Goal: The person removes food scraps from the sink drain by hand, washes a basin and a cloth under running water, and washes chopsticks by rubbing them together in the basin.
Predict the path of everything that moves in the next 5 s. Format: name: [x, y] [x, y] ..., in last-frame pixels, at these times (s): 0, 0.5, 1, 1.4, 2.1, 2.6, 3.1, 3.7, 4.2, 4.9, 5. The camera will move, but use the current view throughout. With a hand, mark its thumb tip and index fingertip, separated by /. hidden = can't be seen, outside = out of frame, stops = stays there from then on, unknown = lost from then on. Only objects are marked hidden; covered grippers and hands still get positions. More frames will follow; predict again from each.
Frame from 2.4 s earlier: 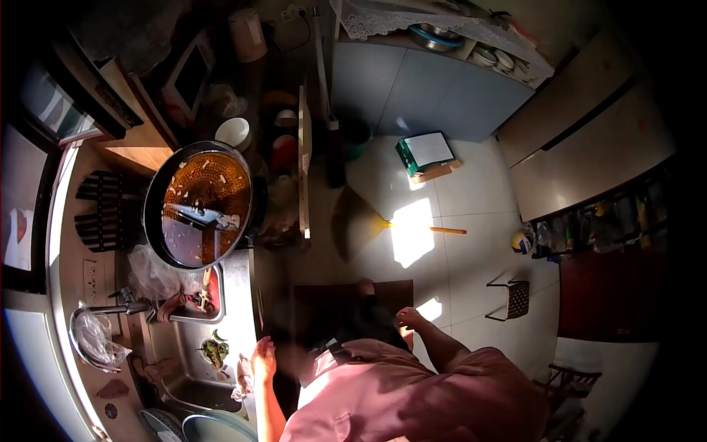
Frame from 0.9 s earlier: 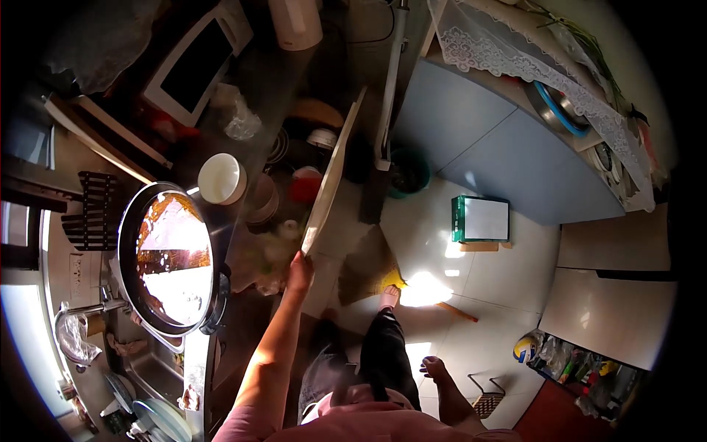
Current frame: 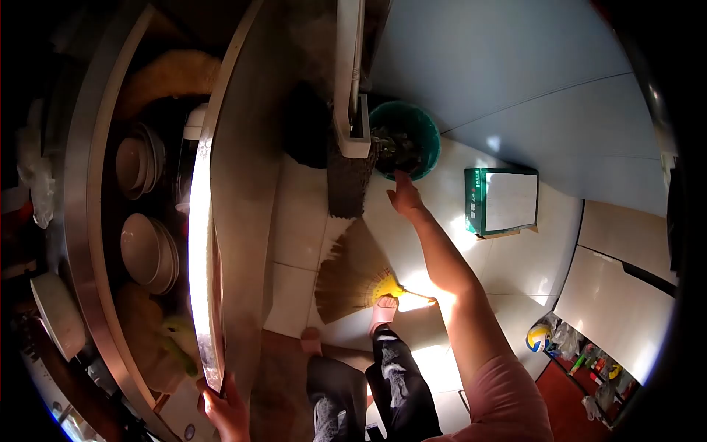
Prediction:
teal plastic trash bin: [402, 140] [414, 169] [459, 300] [449, 410] [377, 418] [309, 385] [278, 372] stops
left hand: [228, 378]/[211, 378] [224, 378]/[210, 376] [232, 376]/[221, 384] [232, 422]/[202, 409] outside outside outside outside outside outside outside
right hand: [389, 191]/[396, 170] [422, 213]/[421, 206] [461, 330]/[465, 326] [463, 427]/[468, 425] [394, 434]/[394, 430] [324, 395]/[327, 392] [312, 399]/[311, 393] outside outside [152, 419]/[145, 402] [162, 426]/[150, 408]

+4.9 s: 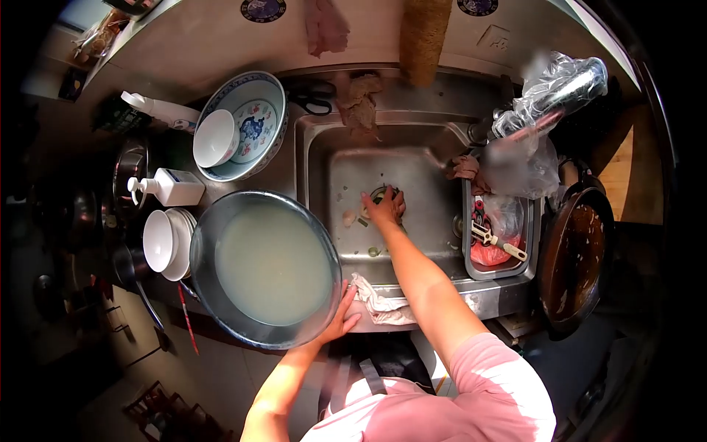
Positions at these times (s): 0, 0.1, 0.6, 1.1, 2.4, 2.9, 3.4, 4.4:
handful of long green vegetable peels: [381, 199] [383, 206] [379, 208] [413, 215] hidden hidden hidden hidden
handful of green vegetable scraps: hidden hidden [379, 239] [379, 239] [379, 239] [379, 239] [379, 239] [383, 203]
right hand: [362, 197]/[392, 187] [348, 211]/[376, 191] [376, 213]/[378, 199] [412, 206]/[414, 201] [464, 344]/[463, 337] [387, 266]/[386, 263] [362, 259]/[361, 255] [381, 225]/[377, 200]

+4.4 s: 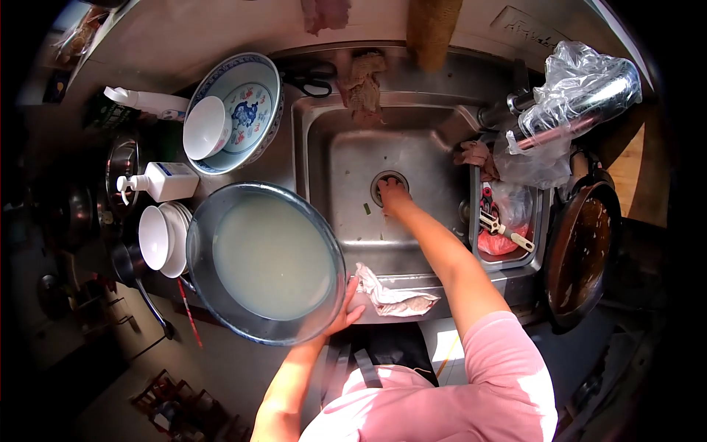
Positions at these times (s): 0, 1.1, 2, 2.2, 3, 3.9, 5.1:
handful of green vegetable scraps: [387, 187] [405, 192] [458, 340] [454, 331] hidden hidden hidden
right hand: [384, 211]/[380, 185] [402, 200]/[402, 195] [456, 352]/[459, 349] [450, 336]/[457, 332] [435, 283]/[436, 268] [388, 196]/[388, 195] [389, 196]/[382, 188]

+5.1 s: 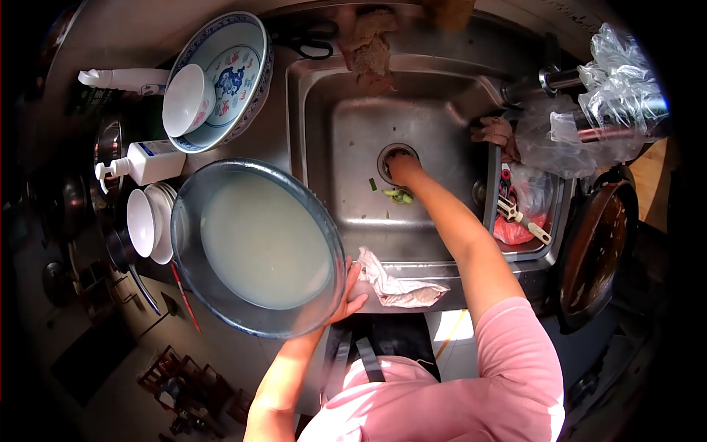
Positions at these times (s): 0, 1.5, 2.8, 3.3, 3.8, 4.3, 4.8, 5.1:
small metal drain strainer: [397, 161] [420, 195] [454, 247] [472, 256] [499, 332] [458, 383] [449, 398] [452, 395]
clump of green vegetable ends: hidden [408, 195] [447, 250] [464, 257] [487, 328] [437, 377] [410, 385] [395, 384]
right hand: [397, 171]/[390, 162] [435, 207]/[421, 181] [468, 217]/[458, 224] [487, 233]/[477, 236] [519, 308]/[512, 313] [493, 367]/[469, 361] [483, 385]/[469, 374] [486, 384]/[472, 377]

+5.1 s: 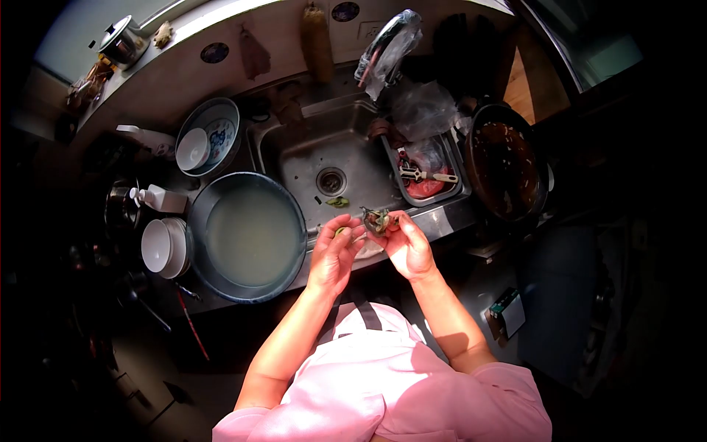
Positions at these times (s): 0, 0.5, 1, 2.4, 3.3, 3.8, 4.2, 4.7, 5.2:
small metal drain strainer: [378, 222] [369, 229] [370, 231] [447, 276] [460, 302] [444, 286] [449, 280] [367, 195] [330, 182]
clump of green vegetable ends: [340, 231] [357, 235] [366, 231] [444, 279] [458, 302] [444, 285] hidden hidden hidden
left hand: [348, 232]/[347, 217] [365, 237]/[364, 221] [351, 231]/[360, 219] [441, 279]/[447, 270] [461, 295]/[465, 298] [442, 284]/[435, 278] [398, 263]/[401, 263] [329, 239]/[325, 224] [332, 243]/[321, 227]
right hand: [405, 219]/[389, 215] [386, 239]/[376, 239] [381, 255]/[379, 254] [468, 279]/[465, 272] [460, 310]/[468, 300] [446, 299]/[453, 288] [456, 282]/[453, 278] [372, 189]/[367, 190] [336, 200]/[332, 199]

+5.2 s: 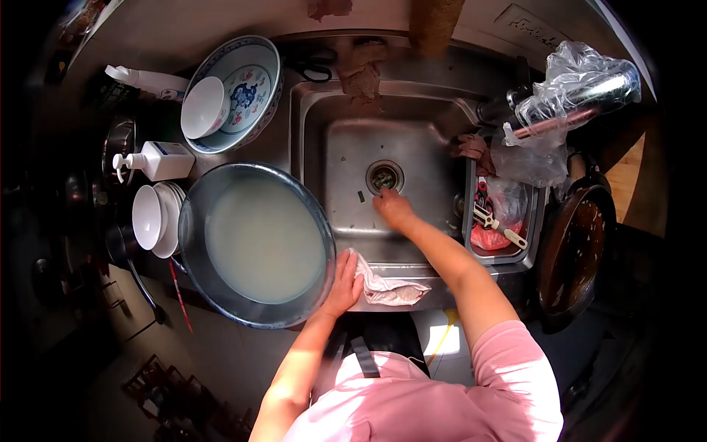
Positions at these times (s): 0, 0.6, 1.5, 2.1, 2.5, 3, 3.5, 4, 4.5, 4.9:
pale green vegetable piece: [385, 200] [385, 190] [294, 226] [264, 224] [267, 250] [271, 283] stops
curled green vegetable scrap: hidden hidden hidden [379, 186] [379, 186] [379, 186] [380, 184] [381, 182] [440, 240] [478, 346]
left hand: [361, 277]/[355, 256] [361, 277]/[355, 256] [361, 276]/[353, 256] [370, 272]/[372, 255] [365, 272]/[363, 264] [360, 276]/[354, 255] [360, 276]/[354, 256] [361, 277]/[355, 256] [362, 277]/[359, 259] [362, 278]/[361, 265]
right hand: [384, 208]/[379, 203] [384, 181]/[386, 181] [298, 237]/[291, 236] [279, 240]/[279, 232] [280, 241]/[281, 235] [394, 199]/[392, 181] [373, 200]/[381, 176] [384, 192]/[380, 181] [439, 246]/[435, 232] [473, 346]/[477, 332]

